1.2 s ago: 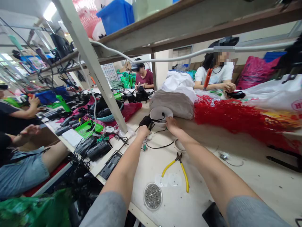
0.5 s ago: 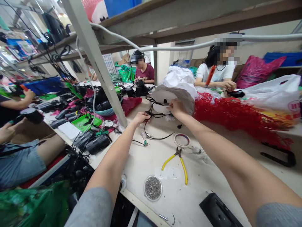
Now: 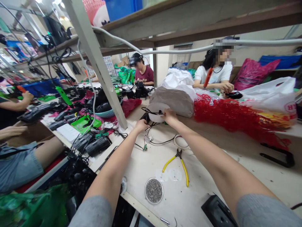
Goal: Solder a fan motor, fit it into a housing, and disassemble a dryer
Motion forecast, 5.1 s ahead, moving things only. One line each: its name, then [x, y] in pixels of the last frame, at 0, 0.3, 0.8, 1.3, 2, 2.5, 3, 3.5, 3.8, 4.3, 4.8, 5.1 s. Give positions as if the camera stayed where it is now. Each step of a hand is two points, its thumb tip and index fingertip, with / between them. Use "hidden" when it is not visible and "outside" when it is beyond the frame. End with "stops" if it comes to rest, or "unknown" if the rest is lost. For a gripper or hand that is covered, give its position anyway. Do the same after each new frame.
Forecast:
round white LED board with wired green circuit board: [147, 139] [147, 139] [147, 141] [147, 139] [193, 171] [195, 200] [197, 186] [216, 199] [237, 211] [235, 220] [225, 222] [230, 222]
small round silver motor: [151, 139] [151, 139] [151, 139] [153, 141] [218, 184] outside [232, 193] [263, 207] outside outside outside outside
black power cord with plug: [124, 136] [124, 136] [124, 136] [124, 136] [124, 136] [124, 136] [137, 150] [150, 133] [165, 154] [159, 149] stops
left hand: [150, 127]/[148, 124] [143, 131]/[142, 131] [148, 143]/[144, 140] [148, 135]/[142, 137] [193, 178]/[184, 175] [190, 198]/[185, 196] [137, 153]/[142, 148] [143, 130]/[150, 126] [165, 156]/[177, 151] [220, 203]/[225, 206] outside/[228, 218] outside/[231, 219]
right hand: [160, 115]/[162, 113] [160, 118]/[162, 115] [162, 126]/[161, 125] [151, 144]/[152, 140] [210, 187]/[206, 182] outside/[220, 218] [219, 189]/[224, 182] [248, 200]/[247, 192] [276, 219]/[271, 209] outside outside outside

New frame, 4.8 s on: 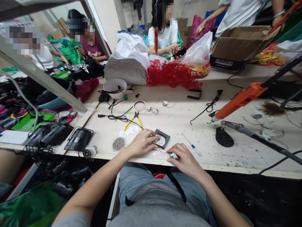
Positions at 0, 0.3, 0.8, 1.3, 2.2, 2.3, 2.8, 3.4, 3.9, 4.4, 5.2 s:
soldering iron: [255, 136] [255, 136] [254, 138] [237, 177] [186, 168] [186, 168] [186, 169] [186, 170] [186, 172] [191, 173] [211, 179]
small round silver motor: [174, 156] [173, 157] [173, 157] [173, 157] [173, 157] [173, 157] [173, 157] [173, 157] [173, 157] [173, 157] [186, 162]
left hand: [158, 146]/[161, 137] [159, 142]/[162, 137] [154, 142]/[160, 134] [158, 148]/[162, 148] [157, 149]/[162, 150] [156, 150]/[161, 150] [155, 150]/[160, 152] [156, 151]/[161, 152] [156, 152]/[161, 153] [157, 153]/[162, 154] [186, 158]/[192, 161]
right hand: [168, 157]/[167, 154] [200, 144]/[201, 145] [239, 132]/[244, 128] [224, 168]/[230, 165] [174, 158]/[174, 158] [175, 158]/[175, 158] [173, 157]/[174, 157] [172, 159]/[172, 159] [174, 161]/[173, 161] [179, 164]/[178, 163] [198, 164]/[199, 165]

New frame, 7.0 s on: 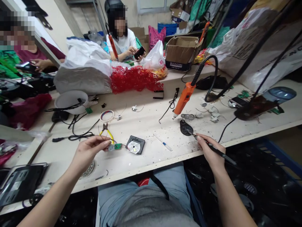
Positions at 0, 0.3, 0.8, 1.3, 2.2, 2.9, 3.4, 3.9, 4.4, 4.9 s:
soldering iron: [212, 148] [209, 148] [211, 150] [209, 151] [209, 150] [212, 153] [167, 176] [156, 177] [154, 175] [154, 173]
small round silver motor: [111, 147] [112, 158] [113, 157] hidden hidden hidden hidden [123, 149] stops
left hand: [111, 141]/[108, 140] [114, 150]/[112, 150] [114, 149]/[113, 148] [123, 152]/[123, 150] [128, 157]/[129, 155] [126, 156]/[128, 156] [128, 154]/[130, 157] stops
right hand: [198, 136]/[196, 135] [196, 137]/[194, 135] [196, 138]/[194, 136] [195, 139]/[193, 136] [195, 138]/[193, 136] [197, 141]/[197, 138] [155, 168]/[152, 165] [144, 168]/[140, 167] [142, 166]/[138, 164] [142, 166]/[138, 163]

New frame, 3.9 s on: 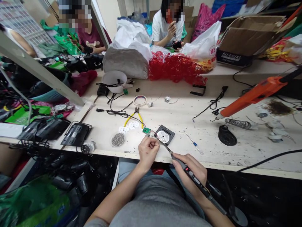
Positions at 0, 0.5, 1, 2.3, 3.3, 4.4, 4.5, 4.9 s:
soldering iron: [189, 172] [187, 169] [185, 168] [196, 172] [191, 171] [186, 169] [186, 169] [187, 172]
right hand: [175, 159]/[172, 157] [173, 156]/[170, 153] [172, 156]/[169, 152] [182, 159]/[179, 155] [177, 159]/[174, 156] [173, 156]/[170, 154] [173, 157]/[169, 153] [174, 159]/[170, 155]

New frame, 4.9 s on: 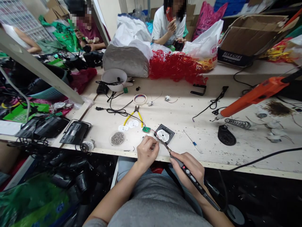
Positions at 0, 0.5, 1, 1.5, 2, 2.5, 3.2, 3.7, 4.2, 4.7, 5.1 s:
soldering iron: [187, 172] [195, 174] [294, 183] [274, 138] [260, 137] stops
round white LED board with wired green circuit board: [163, 136] [163, 136] [163, 136] [163, 136] [163, 136] [163, 136] [159, 133] [159, 131] [162, 132] [164, 132] [164, 134]
small round silver motor: [151, 133] [151, 133] [151, 133] [151, 133] [146, 138] [171, 151] [171, 158] [170, 148] [168, 151] [170, 151] [173, 146]
left hand: [157, 141]/[158, 144] [157, 142]/[158, 145] [158, 143]/[160, 144] [138, 132]/[138, 132] [149, 140]/[148, 134] [160, 152]/[175, 143] [162, 132]/[161, 133] [164, 132]/[161, 120] [165, 131]/[161, 130] [162, 131]/[161, 127] [166, 133]/[163, 128]
right hand: [174, 158]/[169, 154] [181, 160]/[177, 156] [264, 149]/[265, 147] [248, 124]/[255, 125] [188, 145]/[189, 145] [165, 151]/[167, 144] [167, 159]/[166, 153] [167, 149]/[166, 144] [165, 152]/[163, 149] [167, 152]/[166, 148] [171, 147]/[170, 142]

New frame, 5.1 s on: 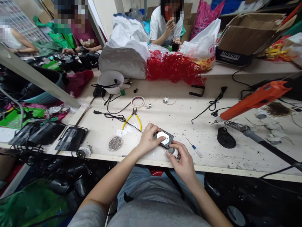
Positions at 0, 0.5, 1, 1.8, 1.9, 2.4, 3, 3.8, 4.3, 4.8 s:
small round silver motor: [172, 151] [173, 151] [172, 153] [171, 146] [170, 147] [175, 142] [174, 145] [165, 137] stops
left hand: [164, 137]/[162, 132] [163, 140]/[160, 134] [159, 138]/[159, 133] [158, 138]/[159, 132] [158, 138]/[159, 132] [158, 138]/[159, 132] [161, 140]/[161, 135] [165, 147]/[162, 135] [141, 139]/[141, 132] [113, 146]/[114, 146]
right hand: [170, 151]/[169, 147] [170, 150]/[168, 146] [169, 152]/[166, 146] [165, 148]/[166, 142] [164, 148]/[166, 143] [170, 143]/[171, 139] [170, 145]/[170, 140] [166, 138]/[164, 135] [164, 139]/[160, 137] [178, 135]/[174, 130]

